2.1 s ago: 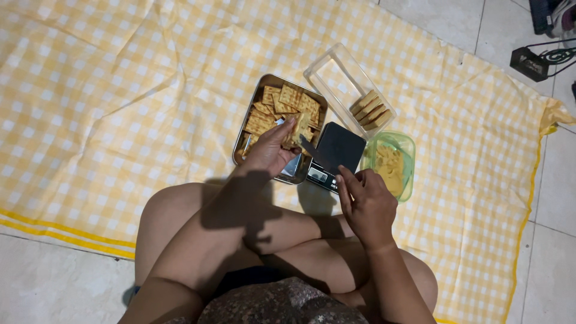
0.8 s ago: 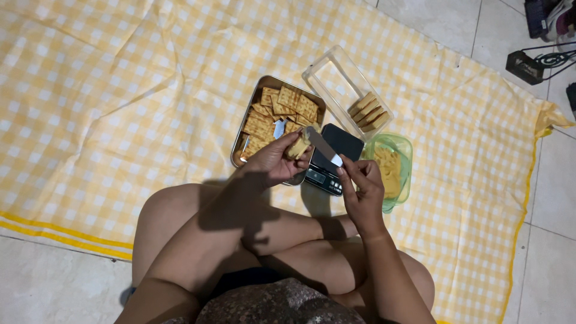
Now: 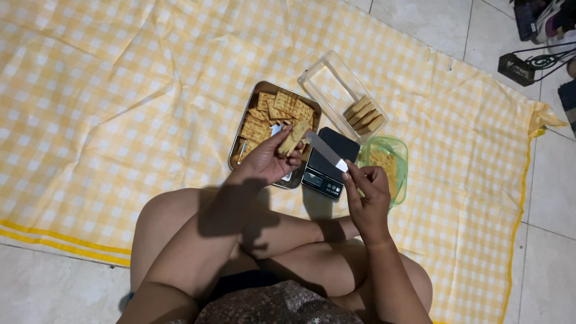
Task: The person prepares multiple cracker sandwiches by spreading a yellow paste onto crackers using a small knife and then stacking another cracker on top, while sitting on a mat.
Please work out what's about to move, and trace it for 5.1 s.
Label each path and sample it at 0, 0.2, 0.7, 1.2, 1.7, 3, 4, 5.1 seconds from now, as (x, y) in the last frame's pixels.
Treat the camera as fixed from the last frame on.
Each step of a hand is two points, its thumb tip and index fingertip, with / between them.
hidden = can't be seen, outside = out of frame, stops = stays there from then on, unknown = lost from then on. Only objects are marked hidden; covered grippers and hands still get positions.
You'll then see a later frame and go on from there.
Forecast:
small knife with purple handle: (337, 161) (334, 159) (360, 145) (315, 111) (342, 166) (330, 168) (313, 181) (342, 175)
cracker sandwich with yellow paste: (293, 139) (294, 142) (300, 149) (297, 146) (296, 149) (294, 149) (293, 144) (299, 149)
left hand: (291, 127)/(299, 136) (297, 127)/(302, 136) (299, 139)/(302, 140) (294, 137)/(299, 137) (295, 137)/(300, 136) (297, 137)/(301, 138) (292, 130)/(295, 133) (297, 142)/(302, 137)
right hand: (347, 175)/(347, 161) (348, 173)/(344, 160) (369, 158)/(364, 162) (314, 123)/(313, 113) (353, 174)/(342, 179) (346, 179)/(341, 172) (331, 188)/(325, 183) (352, 179)/(341, 191)

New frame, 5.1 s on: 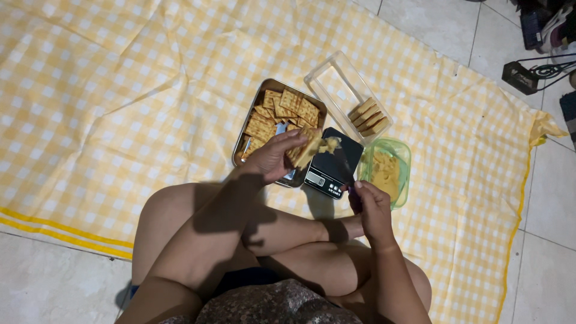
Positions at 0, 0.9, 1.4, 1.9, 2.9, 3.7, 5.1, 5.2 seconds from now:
small knife with purple handle: (348, 176) (365, 160) (357, 152) (354, 148) (329, 156) (341, 161) (329, 160) (331, 161)
cracker sandwich with yellow paste: (306, 148) (312, 146) (322, 156) (308, 141) (298, 139) stops
left hand: (305, 141)/(309, 135) (313, 143)/(311, 137) (321, 155)/(321, 148) (304, 133)/(302, 134) (299, 128)/(298, 136) (290, 122)/(291, 128) (293, 124)/(295, 132) (294, 124)/(295, 132)
right hand: (358, 180)/(346, 191) (354, 169)/(352, 180) (334, 158)/(338, 166) (370, 156)/(349, 155) (334, 168)/(337, 158) (345, 174)/(349, 164) (335, 174)/(337, 164) (337, 173)/(338, 164)

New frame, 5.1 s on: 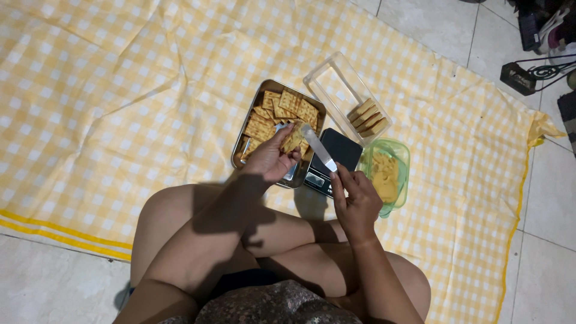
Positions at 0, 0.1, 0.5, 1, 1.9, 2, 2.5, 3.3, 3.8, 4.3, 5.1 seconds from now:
small knife with purple handle: (328, 162) (330, 162) (336, 165) (331, 171) (340, 169) (336, 172) (336, 176) (332, 172) (325, 170) (318, 175) (310, 180)
cracker sandwich with yellow paste: (294, 138) (295, 138) (293, 135) (294, 137) (293, 140) (296, 140) (300, 148) (294, 147) stops
left hand: (292, 126)/(294, 134) (293, 126)/(294, 134) (291, 123)/(292, 129) (294, 125)/(291, 131) (295, 127)/(297, 132) (297, 129)/(302, 133) (299, 139)/(305, 141) (303, 130)/(300, 137) (300, 128)/(297, 137) (301, 124)/(295, 136) (295, 130)/(292, 139)
right hand: (334, 175)/(336, 165) (336, 175)/(337, 166) (342, 179)/(343, 168) (338, 180)/(335, 170) (352, 184)/(347, 173) (353, 185)/(340, 179) (352, 187)/(340, 190) (340, 184)/(338, 179) (334, 183)/(333, 175) (326, 186)/(324, 181) (319, 190)/(316, 187)

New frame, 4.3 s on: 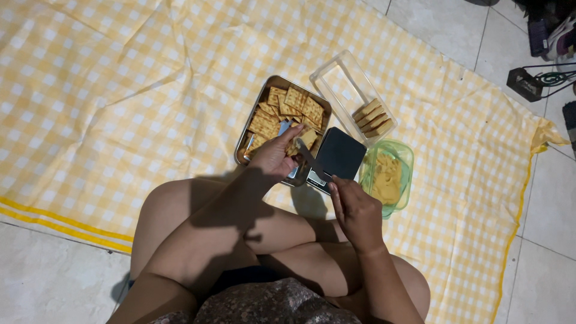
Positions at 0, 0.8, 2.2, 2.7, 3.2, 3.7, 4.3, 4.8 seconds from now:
small knife with purple handle: (323, 174) (315, 179) (366, 162) (359, 156) (356, 155) (361, 156) (363, 157) (358, 152)
cracker sandwich with yellow paste: (301, 142) (300, 142) (314, 148) (326, 159) (328, 157) (331, 158) (330, 157) (322, 142)
left hand: (309, 122)/(301, 134) (301, 127)/(297, 136) (310, 144)/(296, 138) (332, 159)/(321, 144) (324, 146)/(317, 145) (323, 152)/(319, 147) (324, 148)/(323, 144) (318, 137)/(317, 135)
right hand: (331, 185)/(329, 180) (324, 189)/(321, 186) (344, 169)/(348, 165) (335, 164)/(341, 160) (328, 167)/(338, 150) (332, 165)/(343, 154) (331, 163)/(344, 154) (361, 161)/(351, 149)

